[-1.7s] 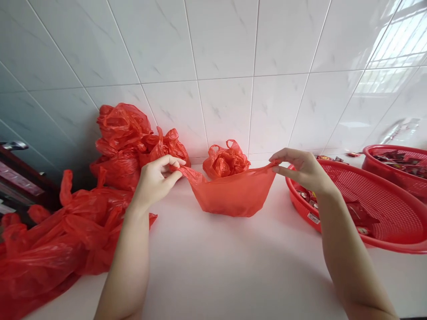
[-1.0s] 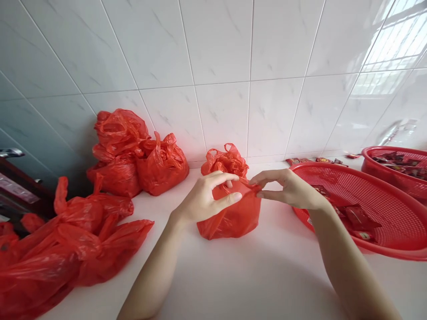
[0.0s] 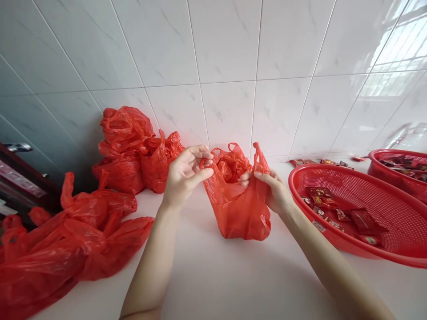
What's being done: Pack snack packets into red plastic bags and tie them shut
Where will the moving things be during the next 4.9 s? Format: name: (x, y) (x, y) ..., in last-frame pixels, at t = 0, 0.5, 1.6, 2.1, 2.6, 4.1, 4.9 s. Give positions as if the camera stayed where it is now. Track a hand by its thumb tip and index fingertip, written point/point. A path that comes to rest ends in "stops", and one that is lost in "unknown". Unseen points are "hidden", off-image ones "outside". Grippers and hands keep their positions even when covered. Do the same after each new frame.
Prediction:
filled red plastic bag: (242, 210) (247, 203) (248, 202) (237, 207) (236, 223) (236, 226) (239, 228)
left hand: (214, 170)/(209, 154) (208, 186)/(207, 188) (207, 179)/(208, 180) (216, 164)/(213, 167) (223, 165)/(218, 166) (232, 173)/(230, 173) (246, 190)/(247, 183)
right hand: (254, 172)/(250, 178) (269, 157)/(264, 161) (280, 151)/(274, 159) (261, 162)/(254, 170) (253, 167)/(246, 174) (237, 187)/(235, 185) (241, 181)/(250, 194)

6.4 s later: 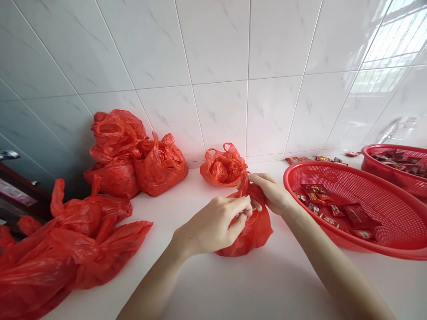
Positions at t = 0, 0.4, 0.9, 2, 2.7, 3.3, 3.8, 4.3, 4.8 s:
filled red plastic bag: (250, 231) (253, 228) (254, 224) (242, 216) (242, 214) (235, 220) (236, 218) (254, 235) (273, 247)
left hand: (242, 215)/(246, 223) (243, 227)/(239, 238) (246, 247)/(251, 247) (239, 181)/(243, 181) (238, 186)/(239, 178) (214, 181)/(218, 182) (217, 169)/(220, 177) (249, 194)/(251, 176) (282, 219)/(276, 226)
right hand: (241, 174)/(245, 192) (242, 176)/(240, 190) (243, 174)/(242, 187) (247, 177)/(254, 195) (247, 181)/(239, 187) (267, 232)/(278, 246) (259, 224)/(267, 231) (247, 191)/(251, 199) (263, 197)/(269, 203)

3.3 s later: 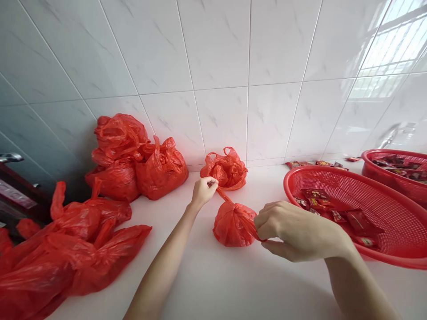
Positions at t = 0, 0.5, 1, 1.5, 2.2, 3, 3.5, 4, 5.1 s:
filled red plastic bag: (235, 225) (236, 223) (254, 241) (273, 254) (260, 273) (129, 204) (133, 205) (138, 208) (138, 208)
left hand: (215, 186)/(218, 186) (217, 173)/(220, 181) (249, 199)/(251, 181) (282, 224)/(277, 232) (276, 261)/(271, 251) (129, 188)/(128, 198) unknown
right hand: (267, 238)/(278, 253) (259, 230)/(267, 237) (247, 196)/(251, 204) (262, 202)/(269, 209) (269, 223)/(274, 229) unknown

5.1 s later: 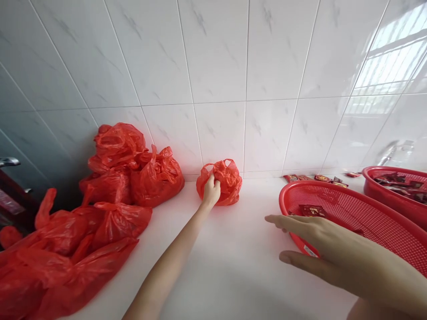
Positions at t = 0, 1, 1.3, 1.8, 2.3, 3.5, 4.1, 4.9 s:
empty red plastic bag: (223, 179) (245, 194) (248, 195) (251, 180) (255, 181) (224, 211) (236, 230) (250, 256)
left hand: (218, 180)/(220, 171) (241, 206)/(244, 184) (240, 189)/(238, 184) (207, 174)/(204, 165) (223, 178)/(215, 159) (213, 182)/(217, 184) (213, 189)/(212, 198) (226, 217)/(223, 219)
right hand: (282, 251)/(268, 218) (253, 203)/(246, 172) (268, 194)/(252, 183) (299, 180)/(286, 170) (300, 178)/(291, 166) (217, 283)/(215, 280) (221, 293)/(207, 292) (242, 253)/(232, 258)

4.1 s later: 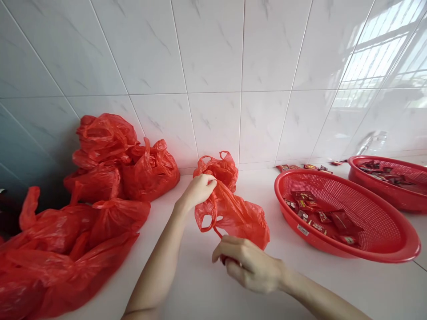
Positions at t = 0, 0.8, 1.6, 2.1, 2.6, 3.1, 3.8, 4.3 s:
empty red plastic bag: (237, 217) (250, 239) (251, 228) (240, 222) (243, 223) (242, 232) (242, 225) (235, 228)
small red wrapped candy: hidden hidden hidden hidden hidden (253, 217) (255, 226) hidden
left hand: (212, 180)/(212, 189) (225, 207)/(223, 208) (236, 222)/(238, 231) (210, 239)/(224, 218) (229, 225)/(230, 220) (224, 251)/(235, 215) (237, 232)/(242, 223) (247, 240)/(251, 224)
right hand: (226, 273)/(212, 273) (242, 237)/(233, 242) (255, 232)/(248, 233) (263, 223)/(259, 228) (267, 226)/(263, 231) (252, 217)/(250, 219) (253, 237)/(248, 208) (252, 240)/(247, 215)

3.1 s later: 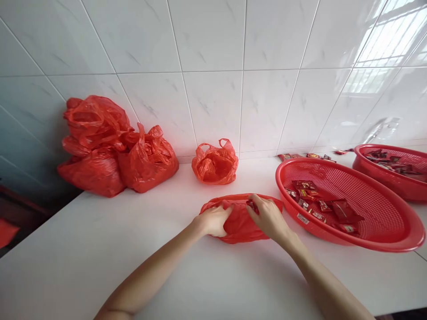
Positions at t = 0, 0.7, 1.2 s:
small red wrapped candy: (252, 205) (253, 214) hidden
left hand: (222, 238)/(234, 203) (235, 220)/(241, 211) (245, 228)/(250, 212)
right hand: (251, 205)/(249, 207) (251, 224)/(247, 197) (250, 227)/(246, 203)

